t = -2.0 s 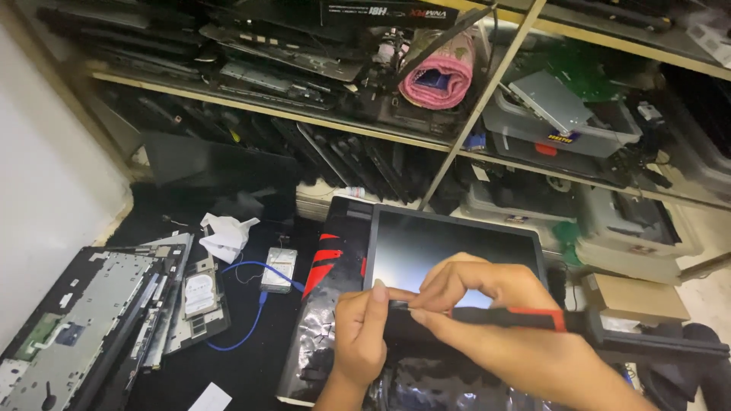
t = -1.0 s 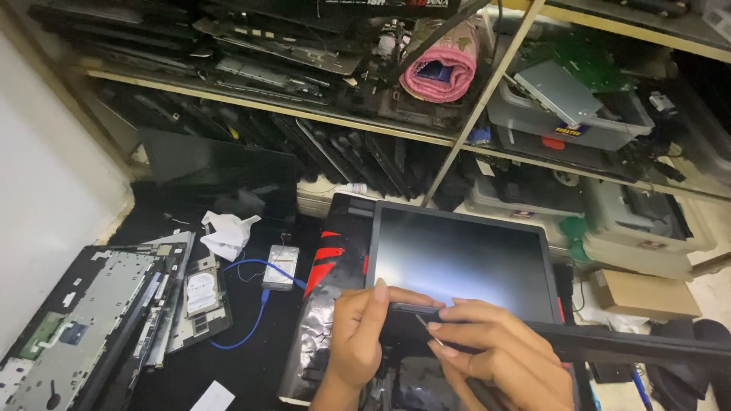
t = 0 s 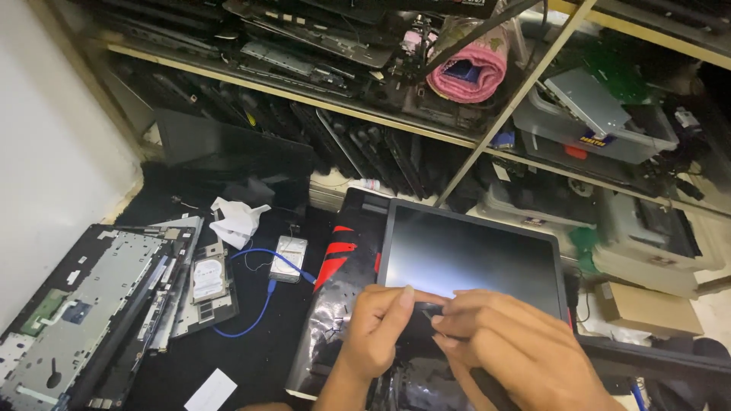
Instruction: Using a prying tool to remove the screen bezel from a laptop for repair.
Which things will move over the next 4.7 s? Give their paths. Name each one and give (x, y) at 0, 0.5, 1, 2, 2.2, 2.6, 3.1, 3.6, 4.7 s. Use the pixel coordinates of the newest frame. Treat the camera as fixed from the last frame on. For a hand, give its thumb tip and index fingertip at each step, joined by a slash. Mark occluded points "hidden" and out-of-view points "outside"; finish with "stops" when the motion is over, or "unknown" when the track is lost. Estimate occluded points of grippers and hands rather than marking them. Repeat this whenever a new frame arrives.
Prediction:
black laptop: (480, 285) (473, 293) (437, 246) (563, 323) (572, 325) (594, 323) (595, 320) (587, 321) (586, 323)
red and black screwdriver used as a pry tool: (480, 377) (490, 318) (499, 271) outside outside outside outside outside outside
left hand: (412, 291)/(447, 304) (408, 294)/(440, 309) (410, 294)/(390, 332) (427, 296)/(458, 305) (439, 300)/(460, 302) (470, 309)/(460, 302) (466, 308)/(456, 303) (450, 303)/(450, 309) (454, 302)/(456, 313)
right hand: (439, 340)/(470, 366) (437, 355)/(442, 351) (423, 306)/(444, 323) outside outside (677, 398)/outside (674, 381)/outside (669, 375)/(702, 410) (662, 382)/outside

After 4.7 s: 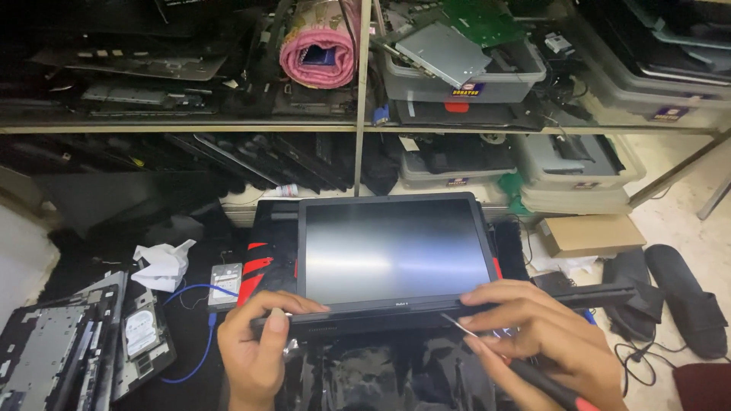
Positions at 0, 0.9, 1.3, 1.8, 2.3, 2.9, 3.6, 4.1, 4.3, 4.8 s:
black laptop: (409, 295) (403, 293) (402, 294) (403, 296) (401, 299) (395, 301) (390, 303) (394, 301) (393, 302) (381, 305)
red and black screwdriver used as a pry tool: (525, 370) (510, 363) (501, 371) (530, 360) (530, 266) (503, 372) (481, 380) (521, 314) (505, 264) (573, 319)
right hand: (472, 337)/(499, 361) (455, 331)/(482, 363) (445, 325)/(481, 358) (454, 324)/(493, 353) (441, 305)/(477, 314) (434, 338)/(470, 364) (413, 330)/(460, 365) (419, 317)/(460, 338) (417, 304)/(452, 318) (478, 309)/(498, 307)

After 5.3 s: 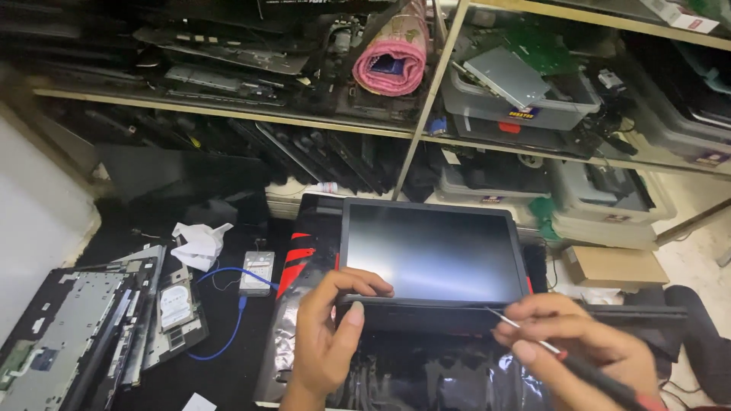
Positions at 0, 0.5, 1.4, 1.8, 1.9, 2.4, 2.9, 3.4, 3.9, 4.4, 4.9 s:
black laptop: (448, 297) (430, 295) (391, 289) (386, 287) (386, 286) (386, 283) (367, 254) (386, 289) (390, 284) (388, 286) (381, 258)
red and black screwdriver used as a pry tool: (577, 364) (458, 367) (370, 355) (363, 351) (361, 350) (362, 360) (422, 289) (372, 367) (373, 366) (358, 378) (391, 356)
left hand: (359, 306)/(372, 297) (335, 305)/(372, 301) (329, 291)/(378, 299) (328, 289)/(377, 301) (327, 288)/(376, 299) (324, 291)/(370, 297) (323, 290)/(372, 299) (324, 292)/(377, 300) (324, 290)/(375, 296) (326, 292)/(372, 299) (320, 295)/(370, 305)
right hand: (516, 356)/(514, 335) (442, 370)/(415, 354) (348, 340)/(360, 351) (347, 335)/(357, 349) (344, 329)/(360, 353) (337, 319)/(355, 350) (348, 298)/(375, 312) (350, 339)/(371, 369) (344, 330)/(364, 360) (333, 324)/(353, 365) (351, 309)/(363, 338)

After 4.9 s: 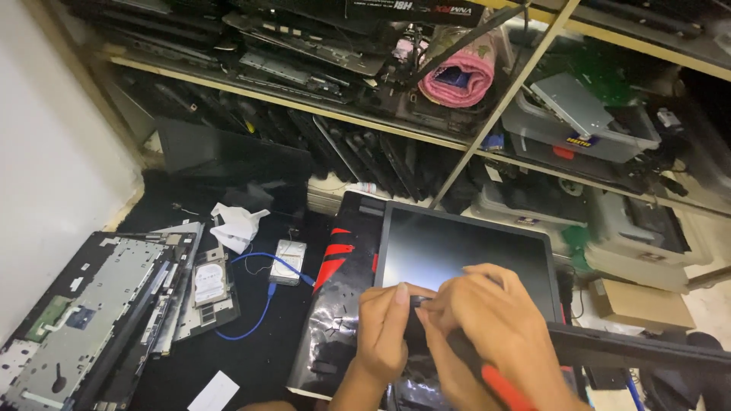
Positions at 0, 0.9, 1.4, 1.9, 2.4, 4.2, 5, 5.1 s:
black laptop: (463, 263) (475, 288) (483, 305) (495, 314) (495, 308) (513, 312) (475, 286) (472, 286)
red and black screwdriver used as a pry tool: (472, 360) (463, 381) (581, 390) (688, 386) (640, 405) hidden (463, 349) (459, 348)
left hand: (402, 290)/(441, 307) (402, 290)/(447, 304) (430, 315)/(430, 299) (425, 338)/(429, 301) (424, 320)/(415, 320) (424, 309)/(452, 294) (411, 290)/(450, 298) (410, 289)/(449, 298)
right hand: (431, 308)/(442, 338) (426, 328)/(452, 357) (542, 374)/(533, 351) (662, 395)/(644, 355) (604, 397)/(615, 351) unknown

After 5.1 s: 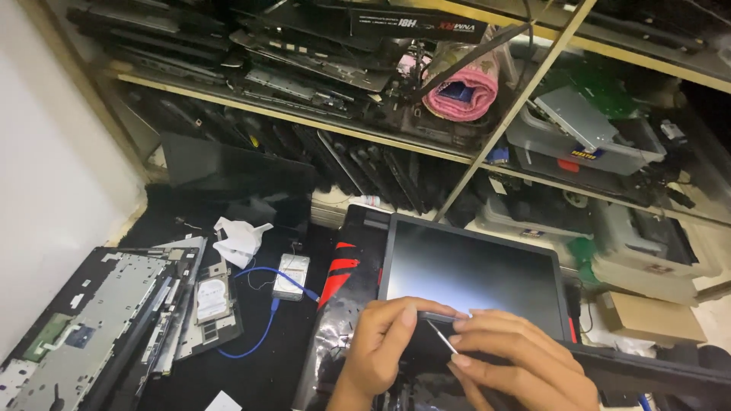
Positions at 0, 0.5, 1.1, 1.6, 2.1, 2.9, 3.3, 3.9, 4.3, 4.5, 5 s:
black laptop: (480, 305) (477, 305) (479, 305) (478, 304) (477, 305) (478, 291) (487, 298) (513, 317) (520, 317) stops
red and black screwdriver used as a pry tool: (468, 371) (463, 368) (462, 367) (459, 365) (458, 364) (504, 369) (503, 390) (540, 400) (552, 404) (567, 406) (524, 402)
right hand: (449, 356)/(447, 357) (444, 348)/(455, 367) (436, 351)/(450, 364) (434, 345)/(449, 366) (436, 338)/(463, 376) (494, 356)/(472, 369) (452, 359)/(464, 365) (501, 362)/(523, 391) (501, 360)/(528, 390) (503, 361)/(524, 390) (485, 357)/(504, 385)

